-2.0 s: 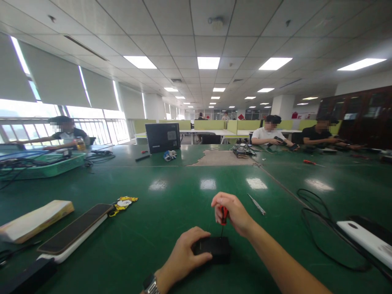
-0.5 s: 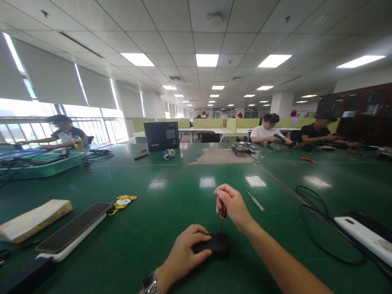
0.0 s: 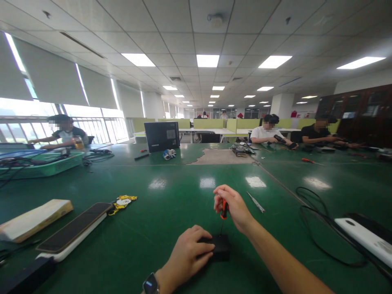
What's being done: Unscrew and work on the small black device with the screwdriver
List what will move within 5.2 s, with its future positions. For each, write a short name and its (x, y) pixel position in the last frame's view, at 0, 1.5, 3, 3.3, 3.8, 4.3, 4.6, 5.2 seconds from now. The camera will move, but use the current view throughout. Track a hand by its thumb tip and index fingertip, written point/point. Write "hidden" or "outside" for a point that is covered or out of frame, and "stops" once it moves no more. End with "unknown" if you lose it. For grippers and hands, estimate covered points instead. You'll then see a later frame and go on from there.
red and black screwdriver: (224, 213) (216, 224) (214, 224) (215, 224) (214, 224) (218, 225) (216, 223) (216, 228)
right hand: (218, 191)/(216, 194) (209, 202)/(211, 207) (210, 204)/(208, 211) (210, 205)/(208, 210) (209, 204)/(209, 202) (210, 205)/(207, 204) (210, 203)/(209, 202) (208, 208)/(205, 209)

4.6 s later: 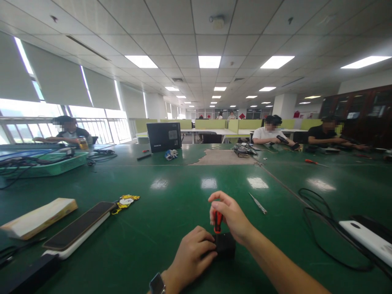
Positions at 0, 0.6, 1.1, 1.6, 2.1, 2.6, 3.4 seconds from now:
black power adapter: (222, 246) (221, 247) (200, 225) stops
red and black screwdriver: (218, 225) (218, 229) (274, 208) (260, 210) (252, 210) (248, 217) (243, 238)
slim silver tester screwdriver: (258, 203) (258, 203) (259, 205) (234, 214) (228, 218) (221, 225) (212, 234)
left hand: (216, 252)/(219, 252) (215, 253)/(219, 248) (197, 229)/(198, 219) (198, 225)/(197, 218) stops
right hand: (212, 204)/(210, 203) (210, 209)/(206, 210) (250, 193)/(254, 193) (246, 217)/(246, 219) (240, 220)/(240, 222) (235, 228)/(237, 228) (221, 241)/(223, 240)

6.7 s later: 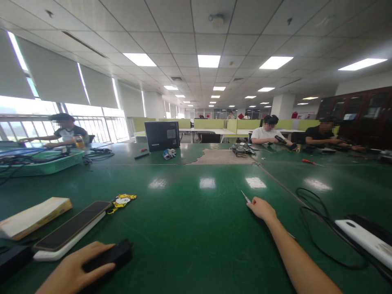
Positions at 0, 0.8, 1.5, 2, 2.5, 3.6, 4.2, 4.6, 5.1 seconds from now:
black power adapter: hidden (208, 240) (208, 250) (209, 253) stops
red and black screwdriver: (273, 218) (232, 212) (224, 220) (221, 223) (223, 222) (217, 219) (216, 219) (219, 219) (222, 216)
right hand: (248, 203)/(253, 207) (233, 182)/(233, 191) (225, 193)/(227, 204) (222, 194)/(224, 205) (221, 194)/(222, 204) (212, 196)/(212, 197) (212, 198)/(211, 200) (214, 197)/(213, 196) (219, 193)/(216, 199)

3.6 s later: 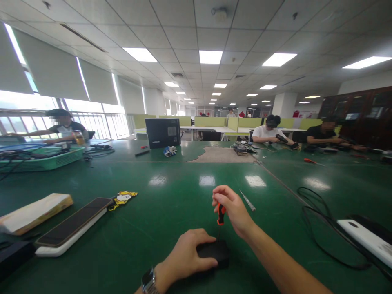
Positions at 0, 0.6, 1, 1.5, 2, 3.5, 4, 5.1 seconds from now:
black power adapter: (213, 253) (213, 253) (212, 254) (213, 252) (216, 245) (216, 243) (217, 244) (201, 226)
red and black screwdriver: (221, 217) (220, 217) (223, 217) (226, 215) (225, 219) (219, 222) (221, 222) (274, 217)
left hand: (218, 266)/(218, 243) (219, 265)/(218, 243) (211, 269)/(220, 244) (214, 266)/(216, 240) (218, 257)/(219, 236) (217, 256)/(219, 237) (216, 257)/(219, 237) (199, 227)/(199, 216)
right hand: (216, 194)/(216, 195) (216, 196)/(214, 198) (217, 196)/(217, 194) (223, 191)/(220, 197) (223, 196)/(221, 204) (215, 198)/(214, 199) (216, 199)/(214, 198) (250, 203)/(254, 205)

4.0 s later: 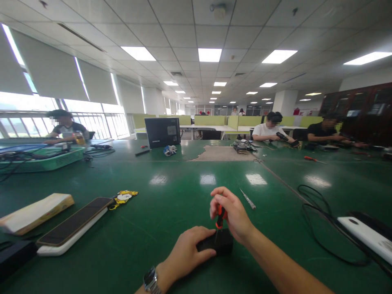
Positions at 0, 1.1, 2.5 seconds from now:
black power adapter: (216, 243) (201, 225) (200, 223)
red and black screwdriver: (220, 220) (274, 215) (246, 235)
slim silver tester screwdriver: (248, 198) (249, 199) (217, 232)
left hand: (216, 256)/(218, 236) (199, 226)/(199, 215) (200, 227)/(199, 216)
right hand: (215, 198)/(213, 197) (250, 201)/(253, 204) (221, 235)/(226, 240)

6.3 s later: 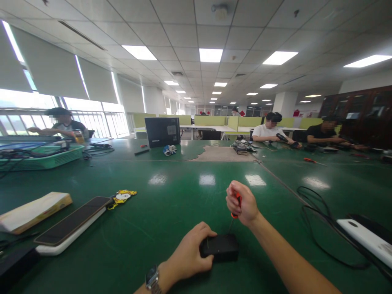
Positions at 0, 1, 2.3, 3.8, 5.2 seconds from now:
red and black screwdriver: (235, 210) (236, 212) (231, 218) (229, 213) (226, 212)
left hand: (209, 260)/(217, 241) (213, 259)/(217, 240) (217, 255)/(222, 237) (216, 255)/(222, 238) (218, 255)/(223, 235)
right hand: (232, 183)/(232, 194) (232, 186)/(231, 195) (227, 198)/(233, 208) (222, 193)/(225, 197) (221, 192)/(218, 198)

